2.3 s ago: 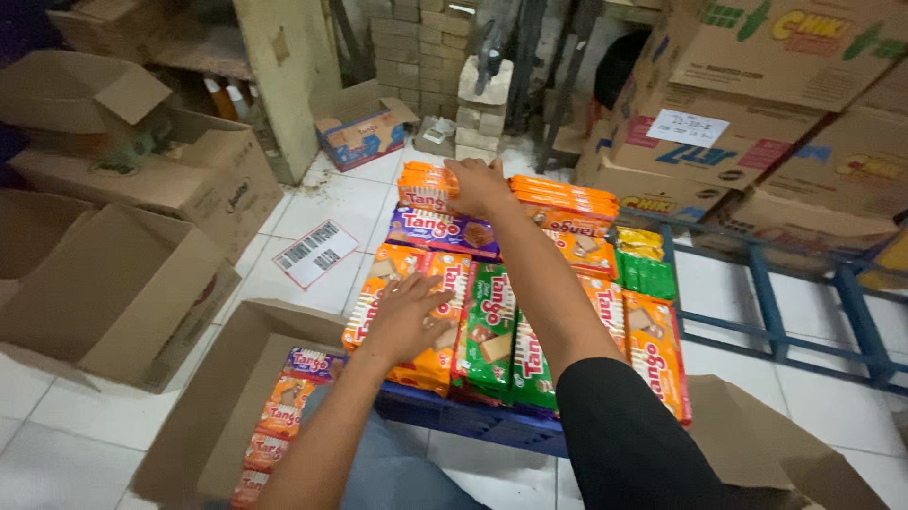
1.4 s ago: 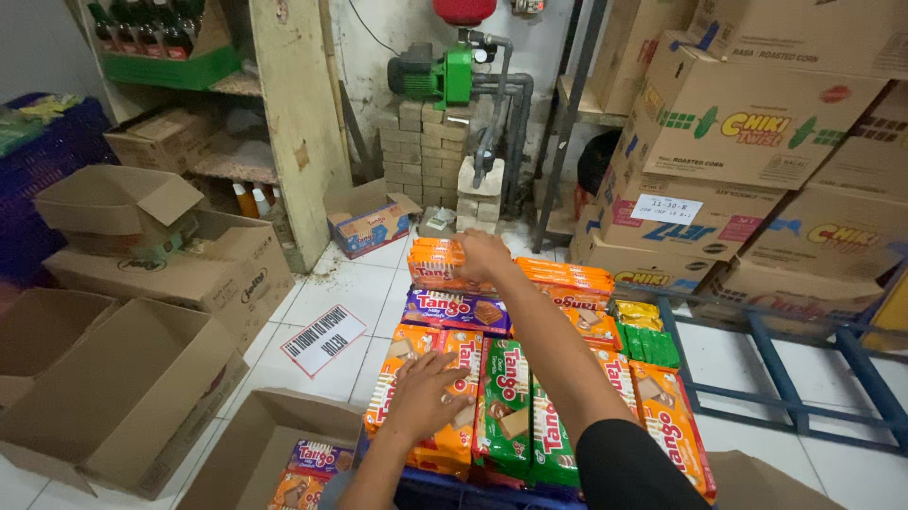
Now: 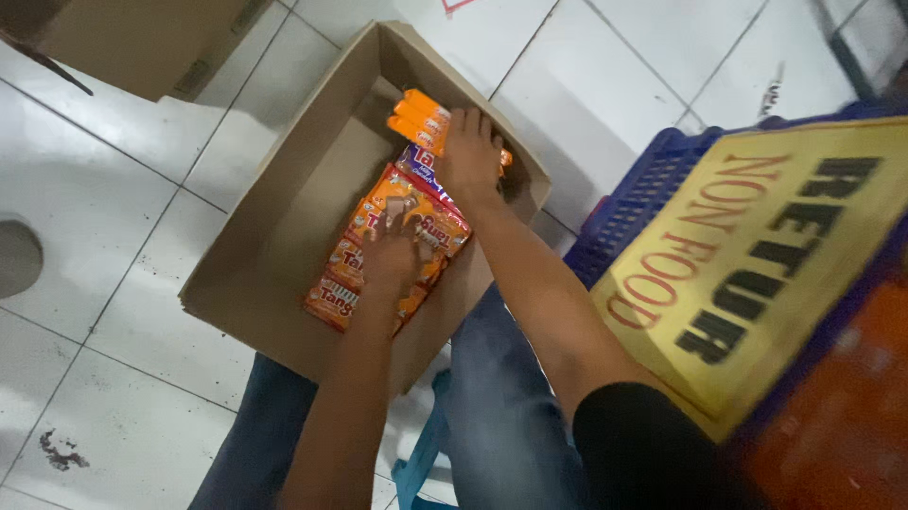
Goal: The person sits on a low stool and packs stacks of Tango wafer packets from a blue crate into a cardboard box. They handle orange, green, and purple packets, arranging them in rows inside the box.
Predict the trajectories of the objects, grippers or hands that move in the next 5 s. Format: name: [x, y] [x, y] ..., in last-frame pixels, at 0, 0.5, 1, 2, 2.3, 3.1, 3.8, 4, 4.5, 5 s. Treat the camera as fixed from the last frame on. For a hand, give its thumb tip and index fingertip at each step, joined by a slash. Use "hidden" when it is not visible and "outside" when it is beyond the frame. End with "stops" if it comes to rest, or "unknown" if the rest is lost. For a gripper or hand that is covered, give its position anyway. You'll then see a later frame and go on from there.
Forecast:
stack of orange wafer packets: [447, 135] [462, 139] [460, 144] [455, 138] [457, 140] [393, 148] [417, 173] [430, 165] [408, 172] [385, 195]
left hand: [414, 243]/[415, 219] [448, 239]/[453, 209] [439, 244]/[452, 212] [437, 230]/[448, 193] [445, 248]/[444, 199] [333, 270]/[342, 225] [330, 245]/[343, 244] [354, 298]/[357, 304] [276, 304]/[278, 297] [136, 429]/[156, 402]
right hand: [439, 161]/[458, 121] [456, 164]/[469, 123] [455, 170]/[464, 133] [450, 163]/[460, 131] [452, 166]/[464, 133] [412, 156]/[419, 131] [439, 173]/[437, 154] [444, 164]/[446, 147] [411, 159]/[408, 131] [341, 274]/[322, 265]

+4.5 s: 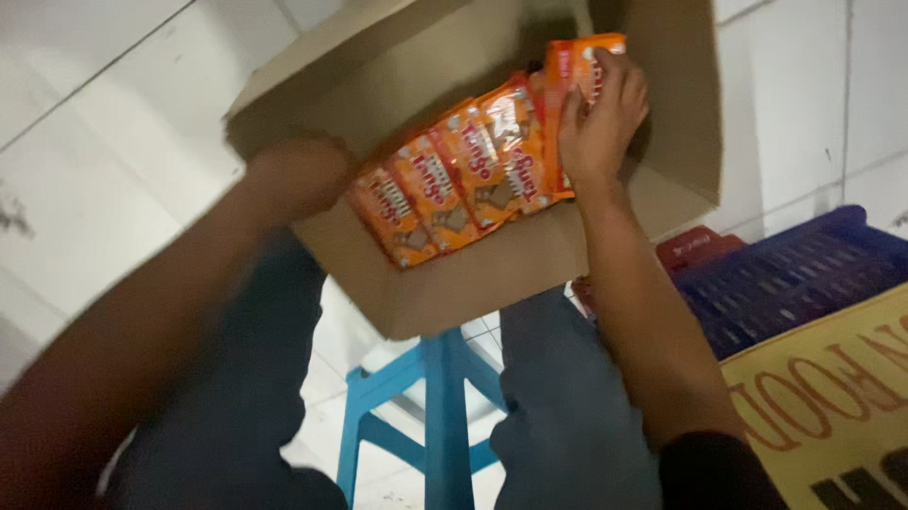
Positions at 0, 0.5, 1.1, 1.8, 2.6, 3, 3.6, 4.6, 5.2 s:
stack of orange wafer packets: [390, 217] [390, 217] hidden hidden hidden [375, 247] [383, 239] stops
stack of orange wafer packets: [433, 191] [433, 191] [433, 191] [433, 191] [433, 191] [433, 191] [404, 171] [408, 201] [408, 201]
stack of orange wafer packets: [475, 163] [475, 163] [475, 163] [475, 163] [475, 163] [475, 163] [475, 163] [455, 146] [424, 176]
left hand: [325, 181]/[329, 173] [168, 344]/[203, 310] [127, 280]/[174, 220] [199, 264]/[231, 205] [219, 217]/[257, 177] [183, 265]/[189, 123] [222, 221]/[223, 128] [207, 227]/[266, 132] [246, 222]/[297, 126]
right hand: [575, 91]/[598, 52] [400, 175]/[383, 154] [373, 208]/[404, 190] [392, 228]/[405, 227] [394, 231]/[397, 243] [371, 212]/[375, 187] [397, 193]/[441, 161] [455, 184]/[481, 141] [418, 198]/[422, 179]

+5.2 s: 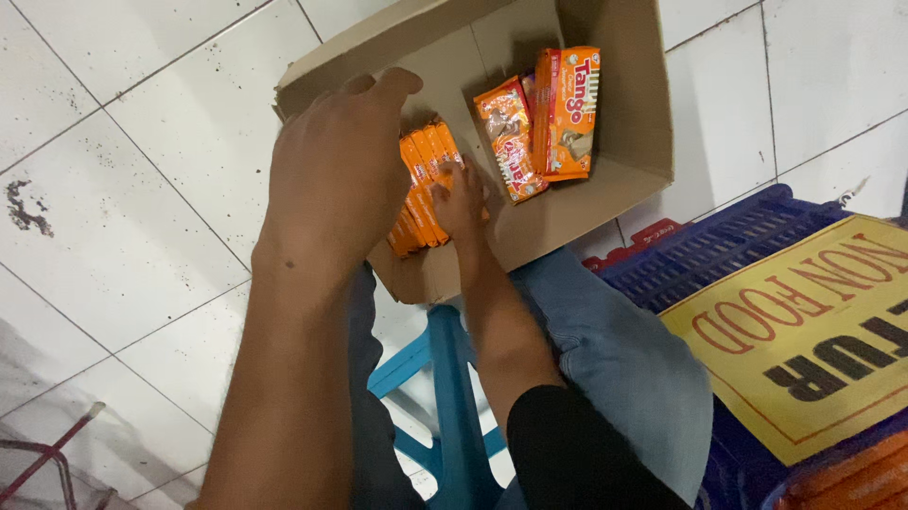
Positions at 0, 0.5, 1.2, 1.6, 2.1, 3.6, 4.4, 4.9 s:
stack of orange wafer packets: [566, 113] [566, 113] [566, 113] [566, 113] [577, 105] [534, 150] stops
stack of purple wafer packets: [528, 92] [528, 92] [528, 92] [528, 92] [528, 92] [570, 115] [590, 105] [599, 123]
stack of orange wafer packets: [443, 170] [461, 177] stops
stack of orange wafer packets: [512, 139] [514, 132] [480, 154] [481, 159] [505, 167] stops
left hand: [370, 152]/[410, 85] [367, 161]/[414, 98] [373, 160]/[423, 88] [372, 164]/[423, 96] [399, 154]/[437, 96] [454, 171]/[466, 116] [465, 161]/[472, 116] [465, 175]/[468, 136]
right hand: [436, 190]/[441, 173] [497, 157]/[513, 135] [471, 169]/[491, 142] [519, 147]/[514, 138] [572, 118]/[606, 79] [548, 136]/[574, 121] [480, 113]/[484, 85] [500, 126]/[482, 93]

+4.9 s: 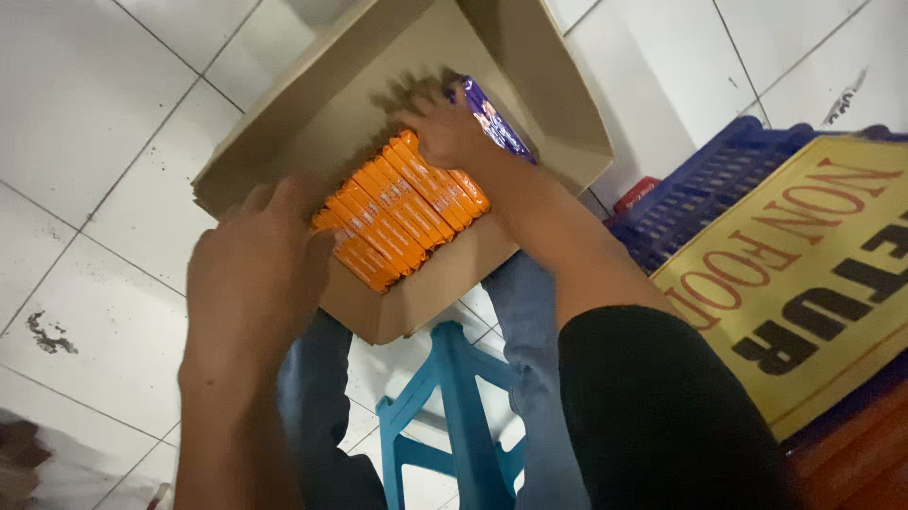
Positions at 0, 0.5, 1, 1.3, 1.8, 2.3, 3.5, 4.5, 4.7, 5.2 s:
stack of purple wafer packets: [494, 120] [482, 130] [482, 130] [482, 130] [482, 130] [468, 145] [508, 131] [476, 133] stops
left hand: [321, 237]/[319, 194] [318, 238]/[318, 187] [277, 238]/[283, 196] [267, 240]/[286, 178] [271, 241]/[302, 185] [376, 217]/[356, 193] [353, 185]/[351, 165] outside outside outside
right hand: [420, 141]/[394, 114] [391, 166]/[360, 149] [347, 202]/[336, 196] [336, 205]/[313, 195] [367, 146]/[385, 132] [448, 121]/[432, 95] [509, 105]/[485, 75] outside outside unknown

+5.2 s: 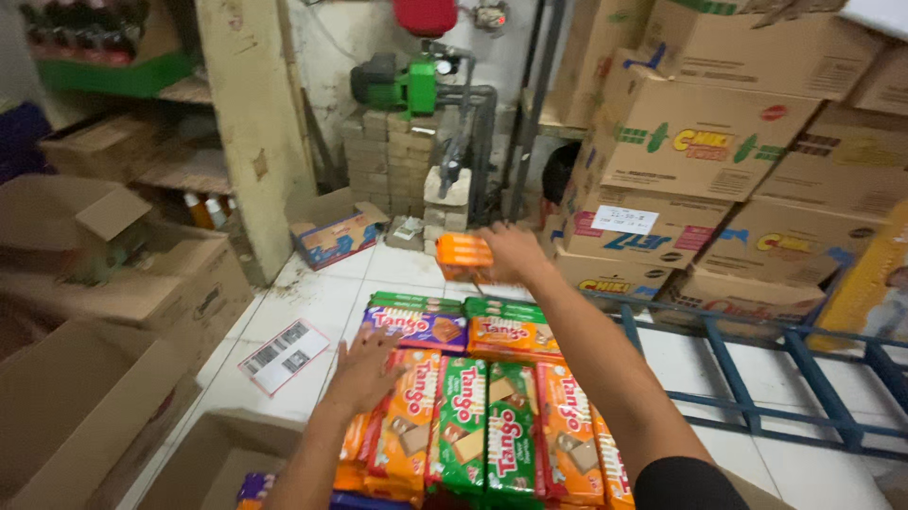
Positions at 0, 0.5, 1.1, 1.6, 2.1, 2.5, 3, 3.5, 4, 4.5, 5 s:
stack of orange wafer packets: [480, 256] [190, 325] [222, 451] [270, 457] [281, 456] [282, 461] [279, 461] [278, 465] stops
left hand: [405, 365]/[400, 337] [136, 430]/[154, 415] outside outside outside/[231, 491] outside/[240, 493] outside outside outside [296, 482]/[298, 467] [453, 409]/[450, 367]
right hand: [476, 274]/[477, 239] [177, 352]/[190, 298] [204, 474]/[224, 431] [265, 473]/[270, 447] [277, 484]/[281, 456] [277, 497]/[285, 466] [284, 491]/[283, 466] [282, 500]/[283, 470] outside outside [500, 399]/[487, 372]

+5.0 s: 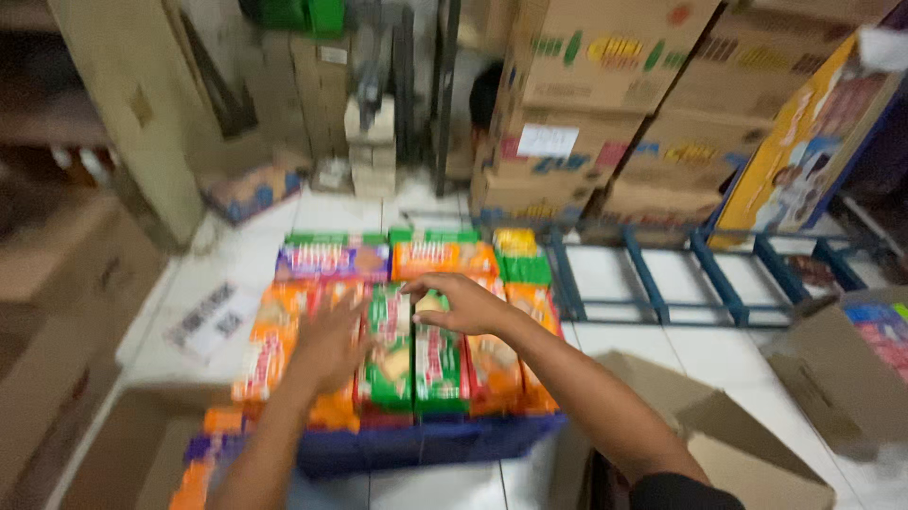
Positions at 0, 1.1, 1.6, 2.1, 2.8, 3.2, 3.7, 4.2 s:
open cardboard box: [142, 453] [142, 453] [142, 453] [142, 453] [142, 453] outside [166, 505] [165, 506]
stack of orange wafer packets: [444, 261] [438, 262] [334, 263] [18, 476] outside outside outside outside
left hand: [375, 337]/[369, 297] [384, 340]/[372, 303] [253, 321]/[244, 295] outside outside outside outside outside
right hand: [417, 318]/[402, 294] [442, 281]/[432, 244] [345, 296]/[316, 232] outside outside outside outside outside

